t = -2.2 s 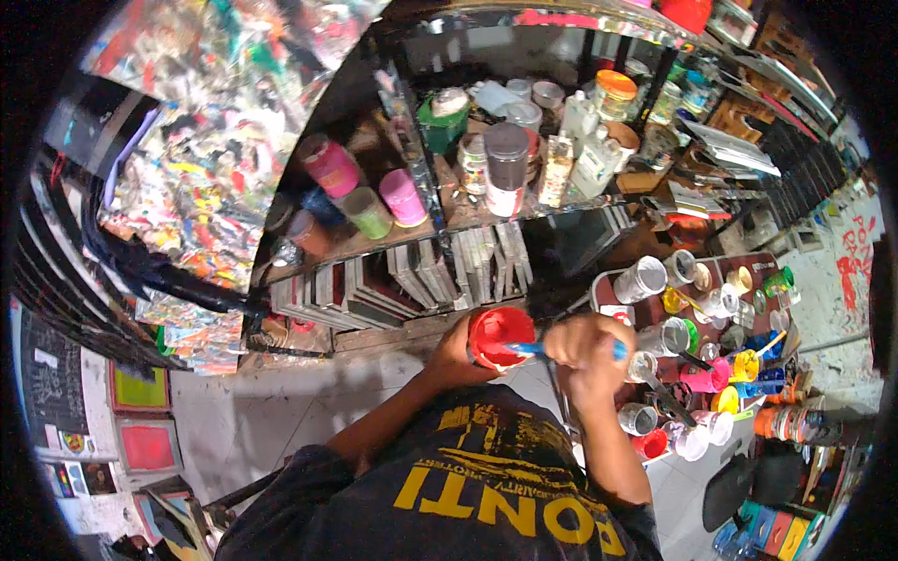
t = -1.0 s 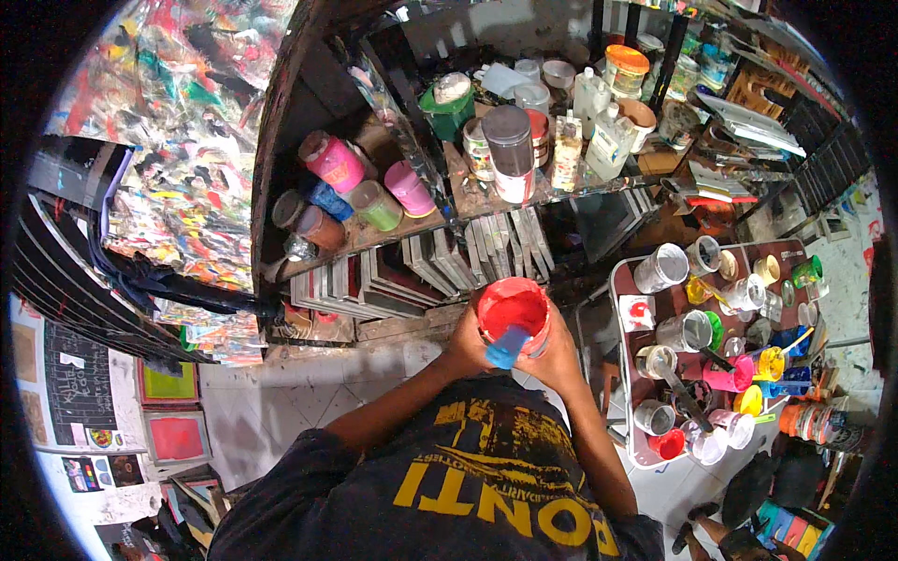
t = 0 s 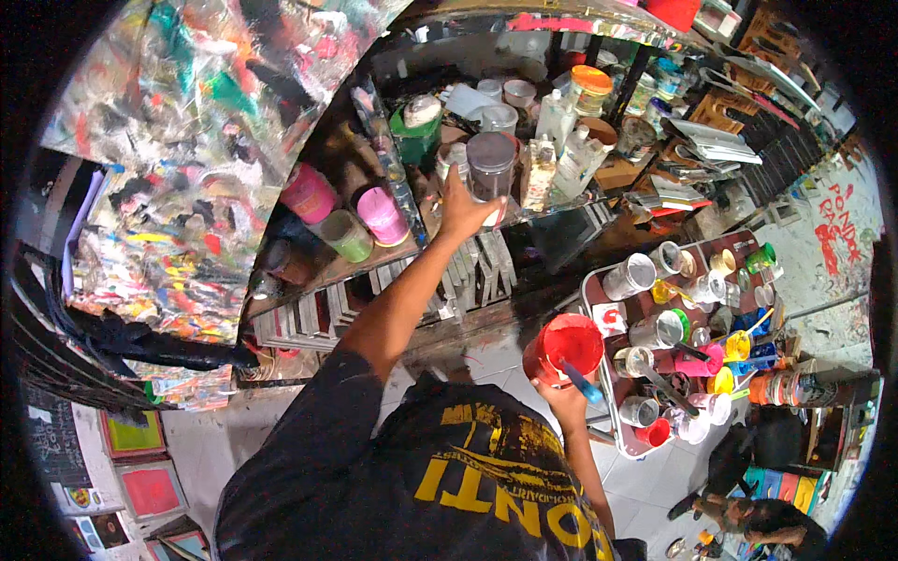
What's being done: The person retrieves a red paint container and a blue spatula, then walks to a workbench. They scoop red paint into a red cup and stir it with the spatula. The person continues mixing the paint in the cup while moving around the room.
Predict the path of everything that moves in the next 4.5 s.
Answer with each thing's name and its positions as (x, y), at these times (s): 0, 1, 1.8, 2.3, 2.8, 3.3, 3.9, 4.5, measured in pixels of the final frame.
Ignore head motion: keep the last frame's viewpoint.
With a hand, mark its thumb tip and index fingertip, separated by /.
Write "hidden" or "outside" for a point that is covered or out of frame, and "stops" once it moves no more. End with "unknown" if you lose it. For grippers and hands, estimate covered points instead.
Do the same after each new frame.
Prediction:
red plastic cup: (564, 351) (587, 391) (613, 414) (651, 505) outside outside outside outside
blue-handled spatula: (578, 380) (580, 421) (578, 405) (625, 520) outside outside hidden outside
dark gray lidded jar: (491, 163) (505, 116) (493, 124) (493, 124) hidden hidden hidden hidden
white container of red paint: (492, 212) (492, 212) (492, 198) (494, 200) (559, 248) (646, 326) (687, 474) outside
paint-stained white outer lid: hidden (494, 182) (479, 177) (484, 177) (540, 209) (621, 264) (689, 429) (723, 554)
left hand: (501, 200)/(458, 164) (522, 134)/(488, 105) (480, 201)/(451, 181) (508, 195)/(482, 172) (580, 258)/(568, 222) (622, 329)/(613, 294) (644, 455)/(643, 430) outside/(714, 544)
right hand: (530, 381)/(575, 346) (547, 406)/(595, 384) (571, 415)/(633, 418) (625, 479)/(658, 503) (672, 540)/outside outside outside outside

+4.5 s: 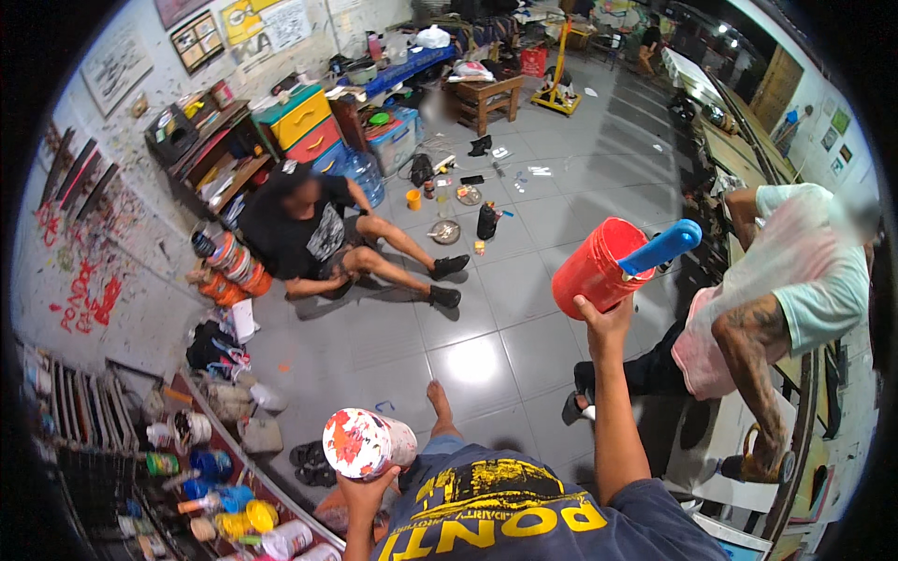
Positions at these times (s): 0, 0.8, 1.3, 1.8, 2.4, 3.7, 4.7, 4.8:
red plastic cup: (600, 269) (635, 162) (662, 122) (674, 129) (626, 73) (591, 9) (567, 54) (564, 54)
blue-handled spatula: (654, 252) (650, 163) (675, 121) (688, 129) (637, 65) outside (575, 51) (571, 51)
white container of red paint: (376, 445) (491, 163) (510, 136) (588, 75) (572, 85) (577, 72) (555, 66) (554, 65)
paint-stained white outer lid: (356, 443) (480, 153) (502, 128) (585, 69) (570, 81) (577, 70) (554, 64) (553, 63)
left hand: (398, 467)/(363, 445) (494, 183)/(480, 162) (510, 147)/(498, 135) (591, 84)/(587, 79) (584, 91)/(559, 88) (584, 80)/(573, 81) (564, 74)/(551, 75) (563, 73)/(552, 75)
right hand: (572, 296)/(610, 265) (614, 164)/(639, 163) (648, 121)/(669, 126) (661, 128)/(680, 134) (622, 76)/(626, 76) (591, 13)/(591, 10) (574, 61)/(568, 56) (571, 61)/(565, 55)

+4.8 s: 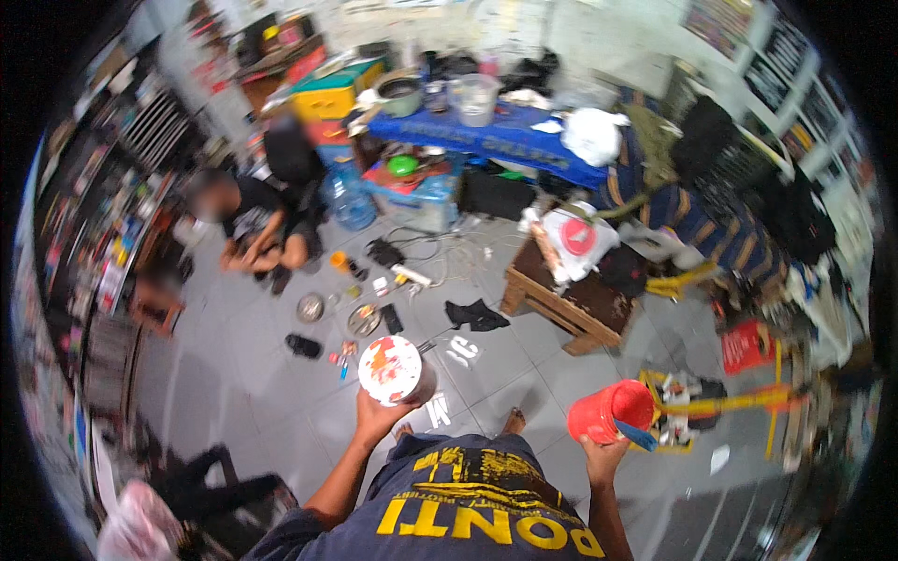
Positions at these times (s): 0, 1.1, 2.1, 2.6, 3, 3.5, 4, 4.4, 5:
red plastic cup: (612, 412) (582, 369) (545, 308) (513, 346) (494, 452) outside outside outside outside
blue-handled spatula: (634, 433) (616, 371) (571, 320) (534, 334) (516, 461) outside outside outside hidden
white container of red paint: (398, 374) (393, 465) (480, 496) (505, 524) outside outside outside outside outside
paint-stained white outer lid: (390, 369) (383, 471) (477, 514) (507, 541) outside outside outside outside outside
left hand: (416, 406)/(396, 376) (426, 476)/(389, 464) (509, 483)/(486, 496) (532, 504)/(504, 533) outside outside outside outside outside
right hand: (577, 439)/(610, 416) (569, 398)/(589, 358) (552, 342)/(541, 306) (534, 365)/(503, 322) (512, 449)/(479, 425) outside outside outside outside

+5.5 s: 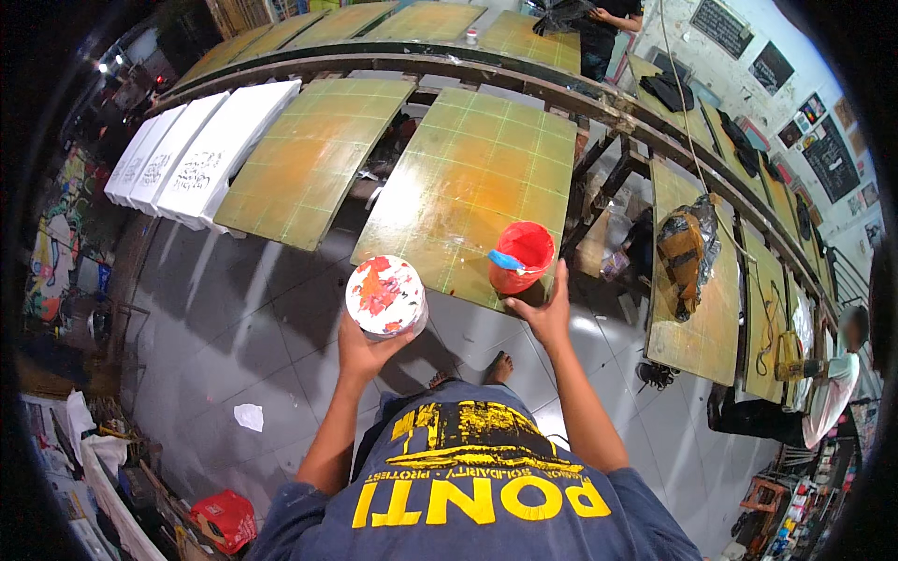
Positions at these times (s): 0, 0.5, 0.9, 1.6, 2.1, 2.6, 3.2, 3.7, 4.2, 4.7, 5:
white container of red paint: (389, 303) (414, 320) (398, 331) (370, 330) (360, 336) (393, 323) (401, 326) (408, 321) (408, 319) (404, 317) (396, 317)
paint-stained white outer lid: (384, 295) (418, 310) (407, 311) (452, 274) (432, 254) stops
translucent red-stained inner lid: hidden hidden hidden (366, 322) (356, 329) (397, 317) (405, 322) (409, 315) (408, 313) (402, 267) (417, 245)
left hand: (412, 337)/(381, 295) (433, 344)/(397, 305) (432, 367)/(405, 298) (395, 366)/(354, 317) (390, 366)/(344, 323) (411, 353)/(372, 302) (415, 362)/(381, 304) (422, 353)/(390, 299) (423, 352)/(386, 298) (420, 346)/(381, 297) (415, 347)/(372, 300)
right hand: (508, 304)/(549, 264) (401, 350)/(416, 275) (411, 350)/(395, 278) (487, 250)/(449, 250) (436, 247)/(449, 236) (405, 293)/(415, 284) (412, 298)/(423, 289) (420, 292)/(429, 283) (415, 290)/(427, 281) (426, 258)/(439, 253) (435, 253)/(443, 246)

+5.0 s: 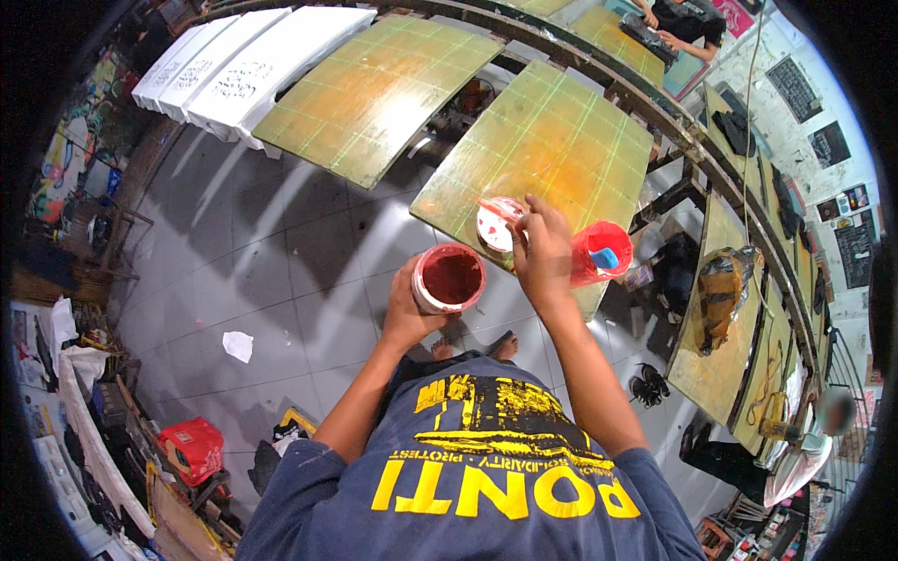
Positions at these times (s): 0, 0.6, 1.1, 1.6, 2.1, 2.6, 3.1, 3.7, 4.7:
red plastic cup: (599, 252) (599, 252) (613, 259) (576, 241) (597, 257) stops
blue-handled spatula: (602, 258) (602, 258) (611, 264) (567, 238) (602, 263) stops
white container of red paint: (448, 280) (407, 254) (400, 190) (467, 147) (519, 118) (531, 131) (530, 129) (514, 136) (513, 138)
left hand: (460, 317)/(425, 256) (417, 289)/(378, 222) (431, 233)/(417, 172) unknown
right hand: (514, 226)/(525, 222) (494, 260)/(505, 247) (561, 281)/(622, 266) (528, 255)/(594, 254) (542, 258)/(594, 290) (575, 331)/(597, 336) (591, 546)/(654, 500) (542, 261)/(593, 302) (534, 238)/(595, 286)

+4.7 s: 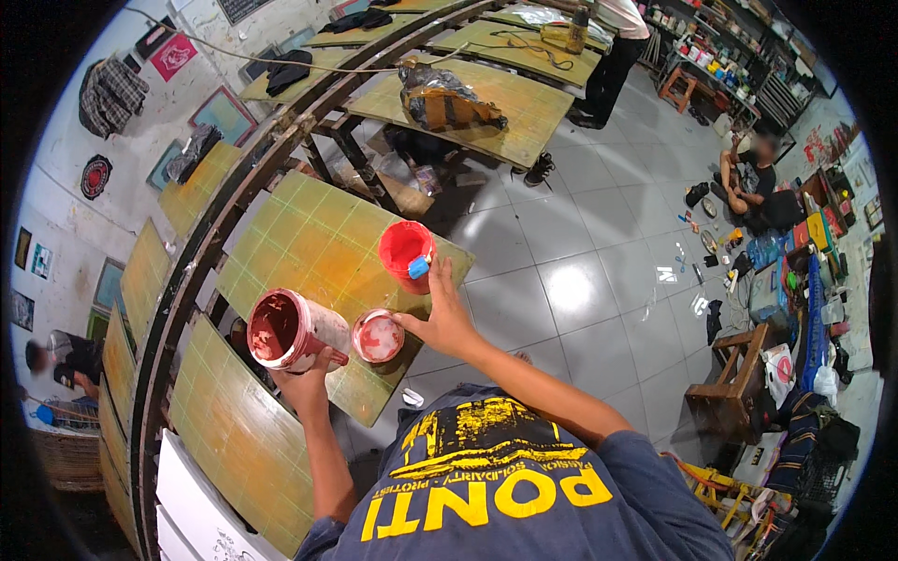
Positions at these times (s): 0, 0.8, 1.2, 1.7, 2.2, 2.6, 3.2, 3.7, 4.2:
blue-handled spatula: (418, 266) (418, 266) (418, 266) (418, 266) (421, 265) (434, 216) (496, 273) (494, 232) (521, 251)
white container of red paint: (297, 332) (294, 340) (299, 332) (306, 340) (331, 325) stops
left hand: (329, 349)/(275, 329) (323, 353)/(269, 337) (327, 348)/(275, 328) (348, 356)/(281, 332) (360, 351)/(295, 317) (366, 347)/(300, 312) (361, 342)/(298, 311) (361, 347)/(300, 317) (367, 342)/(305, 309)
right hand: (394, 318)/(439, 255) (411, 303)/(433, 232) (450, 289)/(430, 247) (415, 375)/(406, 332) (416, 287)/(414, 225) (429, 230)/(415, 196) (522, 288)/(512, 243) (546, 208)/(544, 200) (590, 241)/(582, 237)

